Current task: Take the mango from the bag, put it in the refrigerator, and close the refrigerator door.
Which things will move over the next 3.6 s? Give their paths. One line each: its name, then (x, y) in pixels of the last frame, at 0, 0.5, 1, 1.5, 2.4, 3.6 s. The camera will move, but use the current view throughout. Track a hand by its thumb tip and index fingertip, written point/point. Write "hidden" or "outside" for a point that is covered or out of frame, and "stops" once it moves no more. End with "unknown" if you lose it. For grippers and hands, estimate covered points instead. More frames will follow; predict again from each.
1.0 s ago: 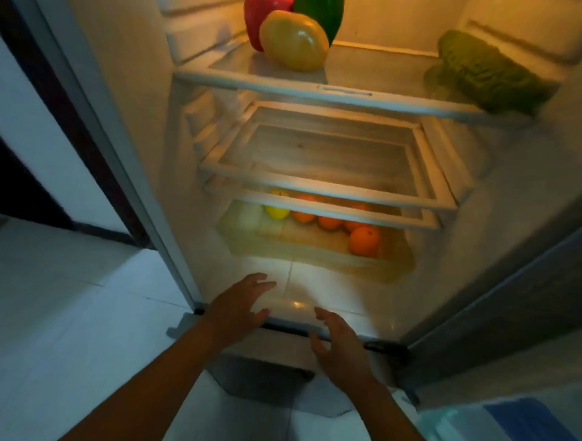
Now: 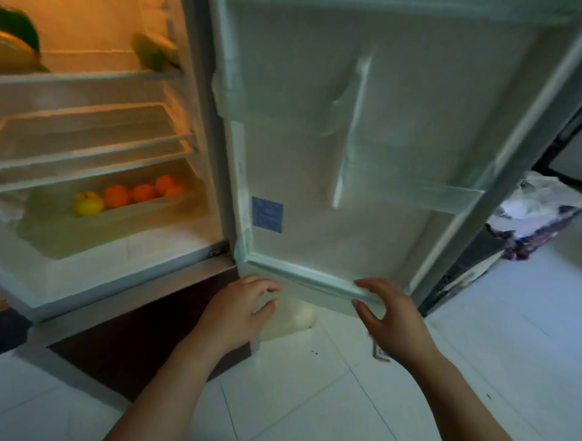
dark red refrigerator door: (377, 141) (377, 141) (382, 154) (407, 185) (62, 174) (62, 93)
left hand: (279, 297)/(285, 284) (443, 296)/(436, 285) (438, 306)/(422, 280) (460, 417)/(433, 345) outside outside
right hand: (353, 302)/(351, 285) (493, 259)/(489, 239) (470, 263)/(474, 227) (513, 416)/(484, 346) (65, 357)/(61, 272) (66, 213)/(47, 159)

